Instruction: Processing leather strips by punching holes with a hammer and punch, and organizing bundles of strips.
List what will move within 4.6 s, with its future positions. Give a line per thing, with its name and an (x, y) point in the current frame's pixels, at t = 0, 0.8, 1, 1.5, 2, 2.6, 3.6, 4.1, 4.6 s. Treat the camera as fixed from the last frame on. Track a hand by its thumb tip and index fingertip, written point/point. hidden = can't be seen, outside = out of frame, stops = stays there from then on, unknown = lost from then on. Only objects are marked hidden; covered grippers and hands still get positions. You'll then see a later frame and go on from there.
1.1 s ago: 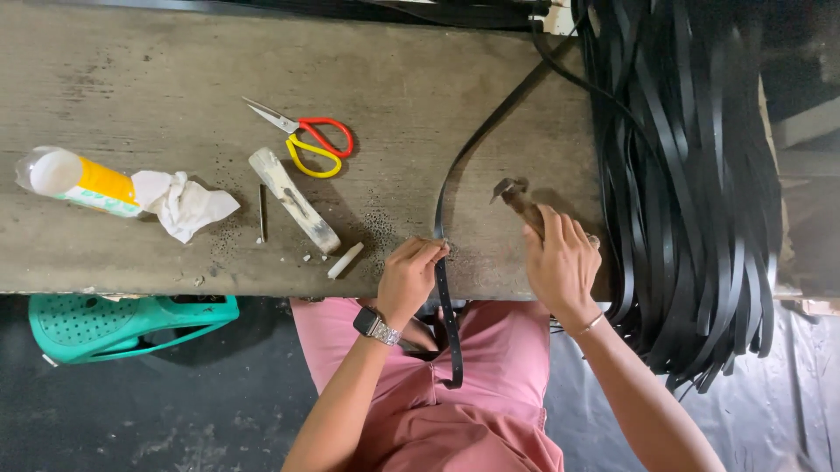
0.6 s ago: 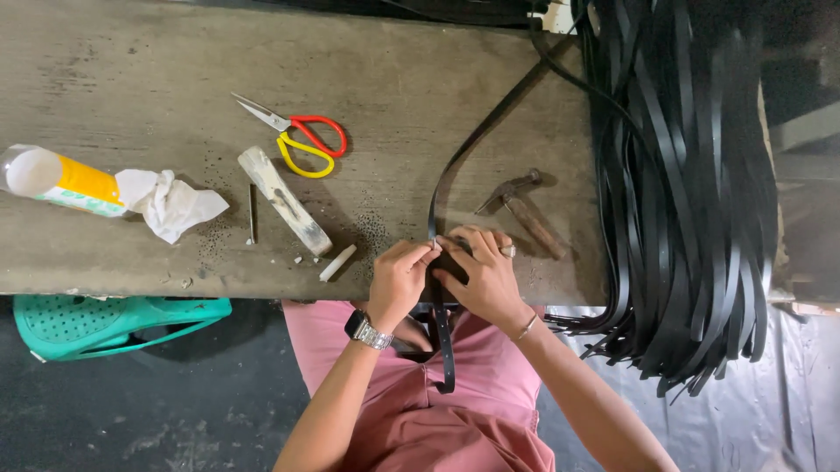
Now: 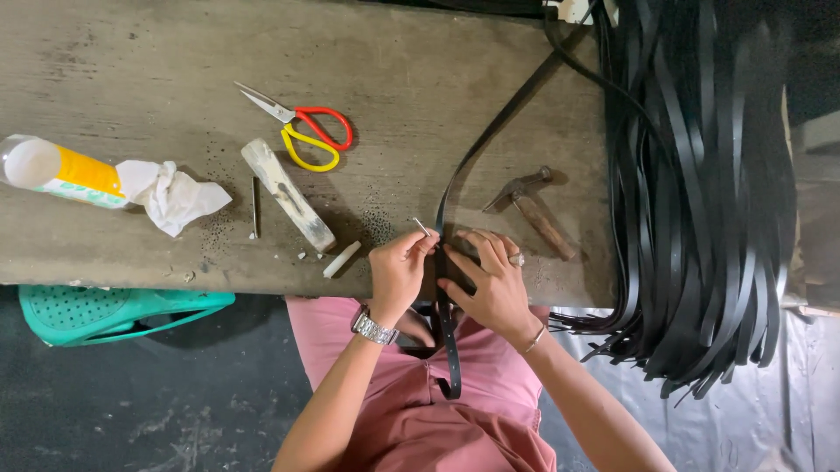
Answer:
wooden-handled hammer: (534, 212) (534, 212) (530, 214) (481, 253) (493, 249) (526, 227) stops
thin silver hole punch: (425, 231) (438, 237) (441, 241) (445, 244) (444, 245) (444, 242) (401, 311) (387, 303) (412, 286)
black leather strip with holes: (449, 186) (449, 184) (447, 188) (448, 190) (448, 186) (450, 185) (433, 207) (428, 212) (404, 208)
left hand: (434, 236)/(438, 237) (439, 240)/(443, 244) (440, 241)/(445, 245) (444, 246)/(444, 249) (443, 246)/(446, 246) (444, 245)/(447, 245) (410, 322)/(421, 330) (396, 313)/(406, 324) (422, 308)/(428, 311)
right hand: (442, 277)/(449, 254) (518, 236)/(546, 207) (533, 235)/(546, 215) (489, 275)/(496, 263) (500, 266)/(505, 273) (443, 271)/(455, 244) (431, 325)/(427, 268) (406, 320)/(380, 273) (451, 290)/(441, 283)

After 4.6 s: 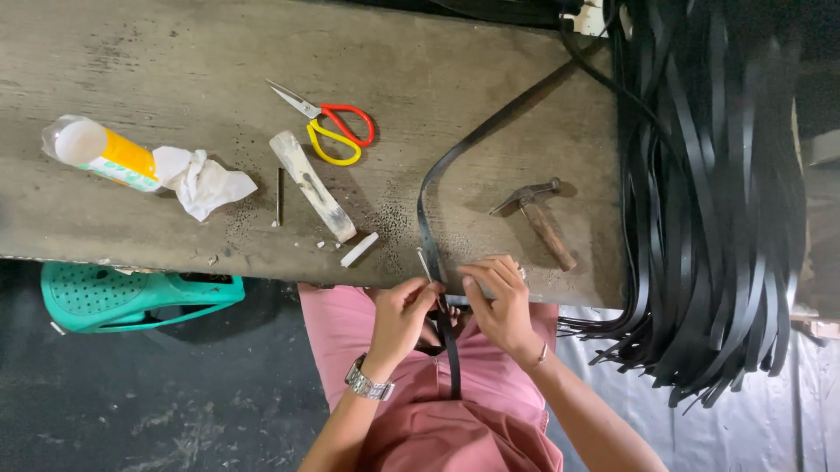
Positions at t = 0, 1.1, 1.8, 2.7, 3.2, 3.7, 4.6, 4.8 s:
thin silver hole punch: (428, 271) (426, 273) (425, 273) (434, 278) (488, 232) stops
black leather strip with holes: (423, 197) (429, 193) (429, 192) (429, 195) (444, 194) (460, 195) stops
left hand: (437, 293)/(443, 298) (435, 280)/(443, 280) (439, 279)/(451, 279) (435, 281)/(447, 284) (436, 297)/(427, 271) (450, 297)/(444, 290) (452, 311)/(466, 298) (452, 307)/(456, 300)
right hand: (466, 276)/(457, 268) (451, 292)/(450, 287) (467, 299)/(460, 294) (458, 298)/(454, 298) (498, 259)/(503, 248) (462, 284)/(456, 274) (466, 269)/(467, 259) (464, 269)/(466, 263)

